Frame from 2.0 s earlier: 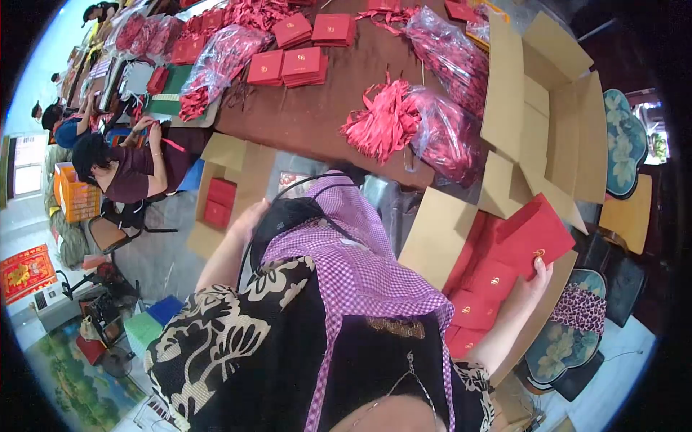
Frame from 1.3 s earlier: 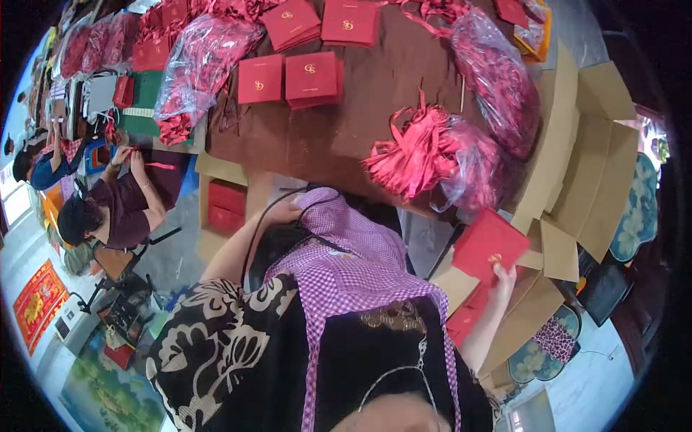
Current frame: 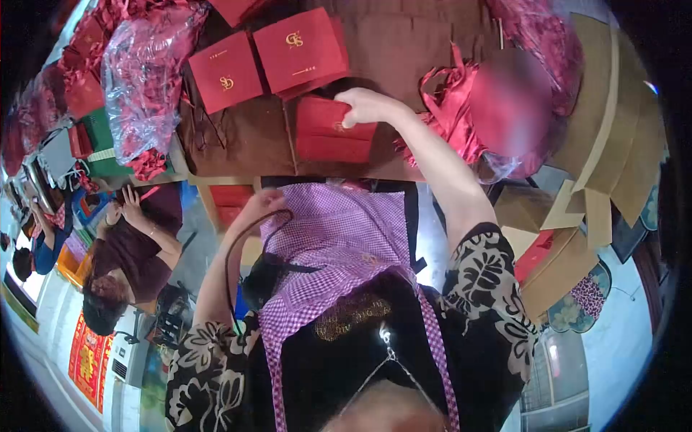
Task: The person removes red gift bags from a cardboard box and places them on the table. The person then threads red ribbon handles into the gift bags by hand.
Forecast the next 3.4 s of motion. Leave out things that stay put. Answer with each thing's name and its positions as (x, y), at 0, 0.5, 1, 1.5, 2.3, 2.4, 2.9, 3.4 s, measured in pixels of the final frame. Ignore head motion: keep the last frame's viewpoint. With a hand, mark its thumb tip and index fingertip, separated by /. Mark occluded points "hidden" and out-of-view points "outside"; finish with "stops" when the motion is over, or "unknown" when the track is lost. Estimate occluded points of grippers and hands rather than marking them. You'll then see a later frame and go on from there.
stack of red gift bags: (333, 130) (306, 139) (318, 134) stops
left hand: (285, 208)/(284, 204) (301, 144)/(283, 124) (300, 151)/(276, 136) (286, 211)/(272, 195) (284, 250)/(292, 244) (296, 254)/(307, 249) (309, 242)/(309, 240) (310, 236)/(311, 233)
right hand: (347, 125)/(338, 111) (314, 134)/(307, 124) (370, 204)/(368, 198) (373, 244)/(369, 244) (388, 276)/(378, 272) (385, 251)/(377, 250) (347, 184)/(347, 179) (365, 177)/(364, 176)

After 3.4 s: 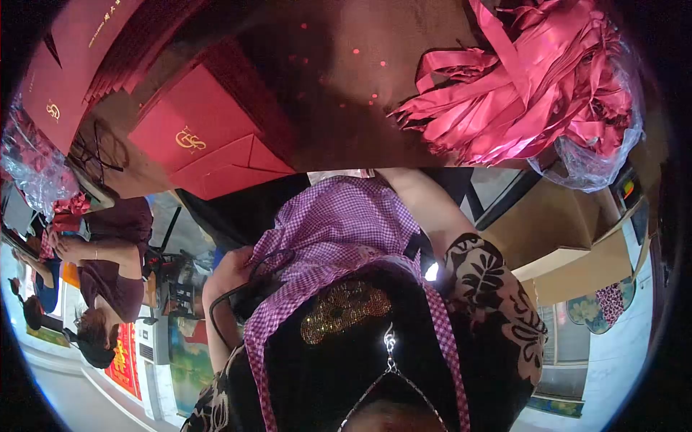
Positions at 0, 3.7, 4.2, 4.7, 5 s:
right hand: (344, 142)/(344, 135) (387, 241)/(372, 239) (389, 259)/(380, 251) (392, 249)/(388, 243) (372, 253)/(368, 246)

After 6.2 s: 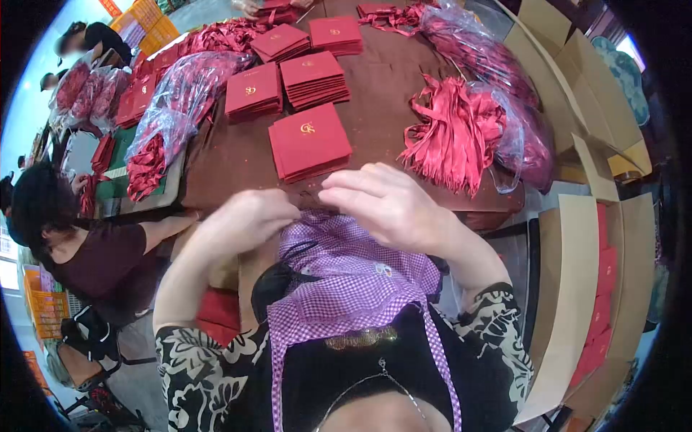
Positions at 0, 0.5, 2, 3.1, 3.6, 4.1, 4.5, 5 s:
dark-framed eyeglasses: (310, 211) (351, 253) (475, 292) hidden hidden hidden hidden hidden
left hand: (287, 221)/(294, 214) (332, 251)/(341, 247) (328, 391)/(298, 379) (300, 339)/(326, 284) (305, 260)/(352, 170) (72, 345)/(69, 286) (180, 93)/(225, 52) (298, 108)/(293, 114)
right hand: (356, 212)/(332, 196) (376, 253)/(364, 239) (585, 374)/(579, 372) (601, 394)/(595, 390) (610, 292)/(610, 279) (579, 207)/(575, 179) (436, 121)/(422, 97) (335, 154)/(326, 162)

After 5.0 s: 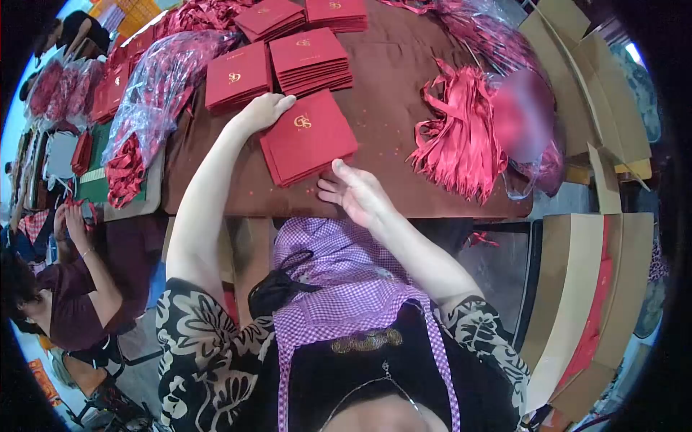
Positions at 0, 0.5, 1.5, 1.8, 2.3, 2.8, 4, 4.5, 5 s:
stack of red gift bags: (308, 137) (308, 140) (290, 136) (288, 135) (273, 136) stops
red gift bag with gold logo: hidden hidden hidden hidden (368, 170) (381, 182) (387, 171) (382, 174) (385, 180)
red ribbon handle: hidden hidden hidden hidden hidden (423, 146) (420, 127) (425, 127) (425, 131)
left hand: (292, 99)/(286, 103) (271, 133)/(268, 130) (265, 133)/(249, 127) (259, 129)/(255, 131) (342, 159)/(336, 156) (357, 165)/(357, 158) (328, 173)/(329, 154) (357, 154)/(354, 139) (370, 156)/(359, 147)
right hand: (338, 160)/(327, 166) (337, 126)/(327, 130) (318, 122)/(314, 116) (347, 124)/(347, 115) (420, 161)/(417, 152) (428, 140)/(430, 135) (398, 138)/(400, 136) (390, 141)/(392, 139) (392, 145)/(394, 140)

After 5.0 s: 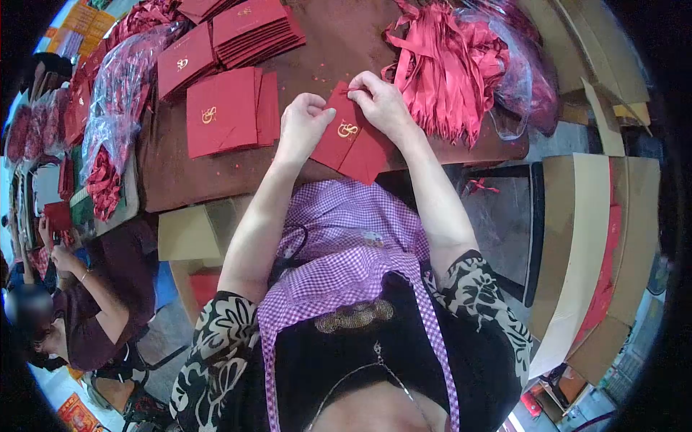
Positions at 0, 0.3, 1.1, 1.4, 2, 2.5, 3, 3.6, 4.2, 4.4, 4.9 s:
red gift bag with gold logo: (353, 133) (352, 136) (346, 141) (346, 144) (352, 142) (359, 140) (352, 147) (353, 156) (361, 150) (362, 153) (354, 148)
red ribbon handle: (387, 73) (385, 71) hidden hidden (350, 119) (355, 114) (354, 120) (338, 123) (317, 104) (317, 114) (352, 114)
left hand: (331, 110)/(320, 103) (331, 113)/(326, 111) (329, 110)/(328, 100) (329, 112)/(329, 104) (331, 113)/(336, 103) (334, 114)/(336, 108) (329, 115)/(334, 115) (321, 116)/(324, 118) (311, 113)/(277, 87) (336, 144)/(324, 137) (322, 137)/(317, 139)
right hand: (353, 93)/(355, 88) (357, 88)/(360, 83) (342, 108)/(349, 108) (343, 110)/(348, 110) (351, 108)/(356, 107) (349, 95)/(349, 85) (350, 100)/(347, 95) (352, 117)/(345, 115) (358, 112)/(352, 109) (351, 113)/(345, 107) (370, 75)/(385, 70)

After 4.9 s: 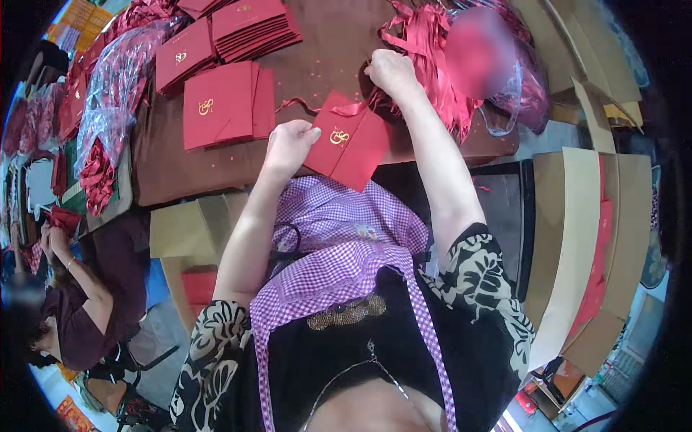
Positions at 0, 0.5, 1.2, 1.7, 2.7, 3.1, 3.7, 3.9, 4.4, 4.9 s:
red gift bag with gold logo: (347, 141) (342, 122) (344, 112) (344, 109) (342, 152) (347, 172) (335, 171) (311, 180) (334, 143) (330, 135)
red ribbon handle: (346, 109) (332, 93) (330, 100) (329, 100) (303, 100) (319, 145) (328, 122) (303, 118) (292, 114) (287, 104)
left hand: (316, 130)/(311, 133) (308, 123)/(316, 114) (307, 127)/(311, 119) (311, 126)/(312, 120) (313, 134)/(315, 133) (295, 134)/(299, 133) (291, 122)/(295, 115) (309, 137)/(319, 123) (298, 138)/(297, 135) (298, 123)/(301, 112)
right hand: (364, 71)/(379, 67) (346, 105)/(342, 102) (325, 134)/(331, 133) (327, 131)/(332, 133) (335, 125)/(328, 118) (348, 156)/(348, 154) (351, 135)/(348, 133) (326, 145)/(325, 144) (346, 99)/(338, 91) (372, 77)/(371, 72)

